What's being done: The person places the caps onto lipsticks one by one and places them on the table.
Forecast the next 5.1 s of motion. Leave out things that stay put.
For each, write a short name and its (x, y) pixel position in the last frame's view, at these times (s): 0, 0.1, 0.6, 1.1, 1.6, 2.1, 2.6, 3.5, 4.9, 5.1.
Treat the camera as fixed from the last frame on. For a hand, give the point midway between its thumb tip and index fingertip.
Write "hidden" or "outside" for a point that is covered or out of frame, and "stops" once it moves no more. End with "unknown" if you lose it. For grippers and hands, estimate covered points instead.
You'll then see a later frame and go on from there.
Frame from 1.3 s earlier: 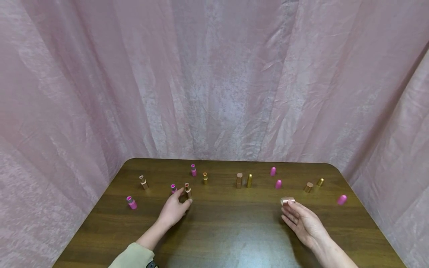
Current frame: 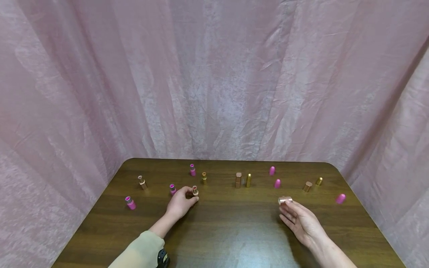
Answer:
rose gold lipstick base: (195, 192) (196, 193) (209, 195) (217, 201) (223, 198) (231, 198) (232, 198) (231, 200) (226, 193) (227, 188)
rose gold lipstick cap: (285, 200) (285, 201) (282, 200) (276, 199) (267, 198) (255, 198) (251, 198) (243, 199) (228, 188) (229, 183)
left hand: (195, 195) (196, 196) (205, 199) (213, 202) (219, 200) (227, 199) (228, 200) (231, 202) (224, 195) (225, 191)
right hand: (284, 200) (283, 200) (280, 199) (274, 199) (265, 198) (253, 197) (248, 197) (242, 199) (249, 202) (260, 206)

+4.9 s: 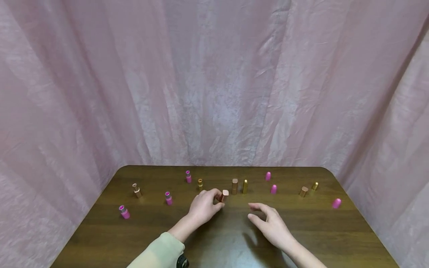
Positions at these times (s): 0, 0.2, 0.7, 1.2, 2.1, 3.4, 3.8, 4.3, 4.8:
rose gold lipstick base: (223, 199) (224, 194) (224, 190) stops
rose gold lipstick cap: (225, 194) (225, 189) (225, 184) stops
rose gold lipstick cap: (304, 191) (304, 191) (304, 191) (304, 191) (304, 191) (304, 191) (303, 190) (304, 189) (292, 193)
left hand: (221, 201) (221, 197) (222, 192) (223, 191) (222, 213) (260, 241) (262, 242) unknown
right hand: (245, 208) (256, 212) (267, 216) (271, 217) (298, 203) (303, 190) (302, 189) (299, 189) (289, 190)

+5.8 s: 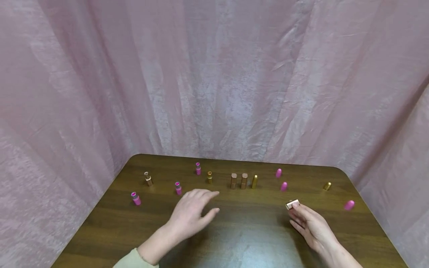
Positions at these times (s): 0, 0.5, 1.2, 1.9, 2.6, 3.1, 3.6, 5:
rose gold lipstick base: (148, 179) (148, 179) (148, 178) (148, 177) (204, 192) (224, 216) (223, 215) (236, 201)
rose gold lipstick cap: (292, 205) (293, 205) (292, 206) (291, 206) (294, 206) (295, 207) (294, 207) (283, 204)
left hand: (216, 200) (156, 163) (146, 180) (146, 177) (201, 192) (221, 217) (222, 219) (232, 202)
right hand: (290, 203) (292, 204) (291, 205) (290, 205) (292, 205) (293, 206) (292, 207) (281, 203)

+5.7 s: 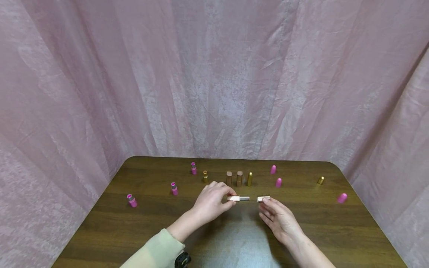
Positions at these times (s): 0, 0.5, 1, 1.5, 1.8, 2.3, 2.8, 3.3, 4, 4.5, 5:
rose gold lipstick base: (237, 199) (237, 198) (237, 200) (235, 201) (237, 204) (225, 199) (217, 186) stops
rose gold lipstick cap: (263, 199) (256, 199) (249, 199) (247, 200) (245, 201) (230, 196) (218, 180) (221, 179) stops
left hand: (233, 200) (233, 199) (235, 201) (235, 203) (234, 206) (224, 200) (217, 187) (219, 185) (218, 182) (218, 184) (214, 194)
right hand: (262, 199) (255, 199) (248, 199) (245, 199) (243, 200) (242, 198) (256, 202) (266, 205) (267, 208) (272, 207) (300, 208)

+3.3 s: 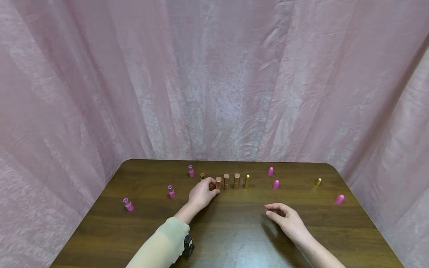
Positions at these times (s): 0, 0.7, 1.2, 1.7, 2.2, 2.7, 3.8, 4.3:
pink lipstick cap: (340, 199) (340, 199) (340, 199) (340, 199) (340, 199) (340, 199) (340, 198) (330, 196)
left hand: (216, 187) (216, 184) (216, 187) (212, 196) (231, 209) (259, 231) unknown
right hand: (263, 207) (265, 210) (270, 209) (298, 210) (329, 209) (341, 200) (336, 196) (325, 194)

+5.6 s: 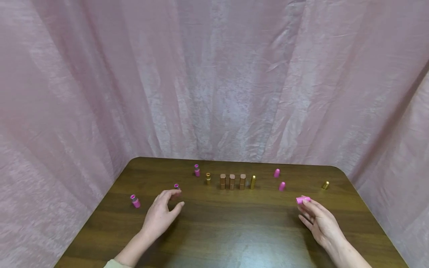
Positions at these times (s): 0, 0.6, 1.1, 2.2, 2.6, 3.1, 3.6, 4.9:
pink lipstick cap: (303, 200) (300, 202) (298, 202) (293, 203) (287, 201) (274, 201) (261, 201) (250, 206)
pink lipstick base: (177, 188) (177, 188) (177, 190) (188, 194) (202, 196) (224, 198) (234, 202) (238, 205)
left hand: (181, 198) (174, 188) (176, 191) (186, 196) (200, 198) (220, 200) (228, 203) (236, 206)
right hand: (300, 199) (297, 200) (295, 201) (290, 201) (284, 199) (271, 199) (259, 200) (249, 205)

